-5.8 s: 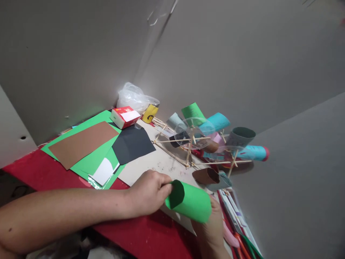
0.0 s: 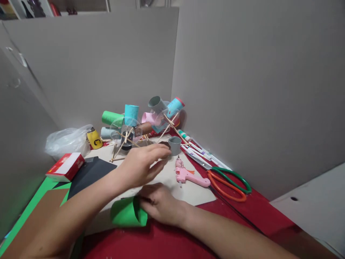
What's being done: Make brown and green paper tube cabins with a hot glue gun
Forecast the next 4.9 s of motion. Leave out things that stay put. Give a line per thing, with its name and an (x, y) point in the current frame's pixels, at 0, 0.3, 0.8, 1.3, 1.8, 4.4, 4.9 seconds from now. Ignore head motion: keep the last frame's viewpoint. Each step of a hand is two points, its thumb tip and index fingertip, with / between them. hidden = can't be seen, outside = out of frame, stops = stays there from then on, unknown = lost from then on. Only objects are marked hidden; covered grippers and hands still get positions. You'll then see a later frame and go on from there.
green paper tube: (128, 213) (129, 219) (131, 217) (173, 186) (158, 185) hidden (154, 187)
brown paper tube: (164, 145) (165, 149) (150, 157) (132, 174) (135, 178) hidden (153, 151)
left hand: (165, 161)/(175, 156) (164, 157)/(166, 156) (140, 149)/(139, 153) (127, 159)/(127, 163) (132, 165)/(129, 173) (164, 153)/(165, 150) (141, 179)/(147, 182)
right hand: (140, 201)/(138, 206) (138, 206)/(141, 212) (142, 201)/(141, 211) (167, 176)/(169, 181) (161, 175)/(170, 183) unknown

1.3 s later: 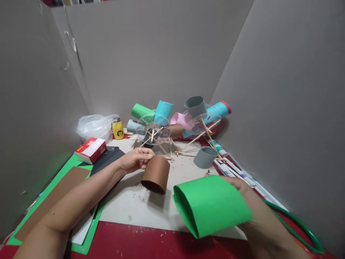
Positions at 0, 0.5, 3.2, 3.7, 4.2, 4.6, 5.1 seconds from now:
green paper tube: (211, 206) (184, 195) hidden (184, 198) (160, 219) (161, 216) (159, 205)
brown paper tube: (156, 174) (158, 179) hidden (180, 155) stops
left hand: (155, 157)/(152, 160) (158, 165)/(153, 172) (196, 161)/(197, 157) (170, 185)/(174, 189) (152, 201)/(161, 195) (154, 188)/(157, 190) (149, 176)/(150, 183)
right hand: (205, 192)/(203, 197) (189, 185)/(199, 197) unknown

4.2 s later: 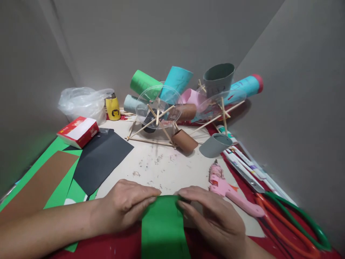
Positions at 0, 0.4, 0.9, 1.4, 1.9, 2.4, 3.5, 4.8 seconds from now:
green paper tube: (163, 229) (162, 219) (160, 205) (158, 183) (163, 188) (168, 196) (162, 199) (170, 206)
left hand: (152, 203)/(165, 197) (154, 185)/(158, 185) (149, 169)/(148, 175) (148, 167)/(146, 174) (147, 177)/(154, 177) (148, 194)/(163, 180) (162, 194)/(159, 198) (152, 191)/(150, 207)
right hand: (184, 203)/(178, 194) (177, 193)/(172, 182) (186, 183)/(181, 169) (178, 200)/(174, 210) (179, 186)/(192, 206) (182, 186)/(196, 209) (178, 194)/(173, 205) (168, 205)/(168, 209)

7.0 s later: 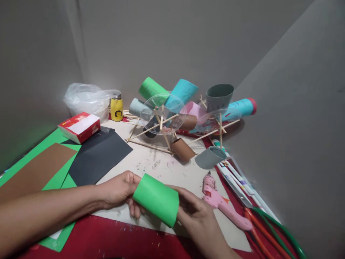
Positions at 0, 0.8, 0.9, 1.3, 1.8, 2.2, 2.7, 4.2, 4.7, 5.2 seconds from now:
green paper tube: (156, 199) (157, 195) (153, 182) (150, 180) (159, 210) (165, 237) (165, 235) (163, 211) (163, 199) (164, 196)
left hand: (153, 192)/(149, 208) (149, 194)/(147, 204) (145, 189)/(145, 196) (147, 182)/(145, 193) (153, 199)/(157, 202) (144, 222)/(168, 207) (150, 211)/(161, 211) (149, 195)/(138, 205) (151, 189)/(144, 198) (141, 172)/(146, 172)
right hand: (167, 203)/(163, 192) (176, 193)/(168, 191) (176, 189)/(170, 186) (177, 191)/(170, 209) (173, 208)/(176, 221) (176, 215)/(167, 219) (174, 220)/(164, 219) (162, 209)/(160, 210) (164, 201)/(161, 216) unknown

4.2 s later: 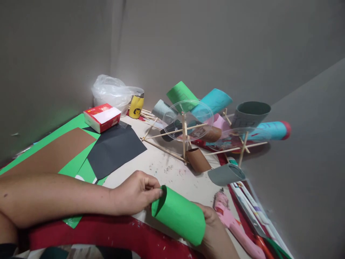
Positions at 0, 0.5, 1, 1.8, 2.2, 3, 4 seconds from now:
green paper tube: (179, 215) (178, 203) (180, 200) (183, 195) (177, 200) (184, 199) (181, 229)
left hand: (168, 196)/(154, 202) (169, 190)/(159, 198) (163, 172)/(164, 172) (174, 190)/(169, 194) (185, 216)/(182, 231) (178, 192)/(175, 192) (164, 200)/(172, 203)
right hand: (176, 213)/(171, 213) (179, 206)/(172, 219) unknown

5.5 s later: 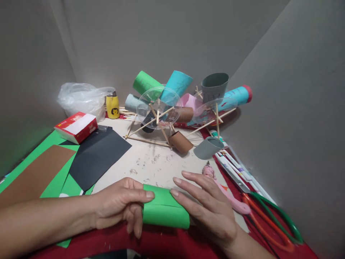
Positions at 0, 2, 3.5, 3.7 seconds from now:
green paper tube: (165, 206) (162, 184) (171, 190) (170, 190)
left hand: (156, 191)/(146, 213) (138, 176)/(145, 167) (149, 203)/(164, 179) (148, 199)/(162, 176)
right hand: (189, 199)/(172, 194) (179, 179)/(180, 193) (187, 200)/(174, 196) (187, 201)/(174, 198)

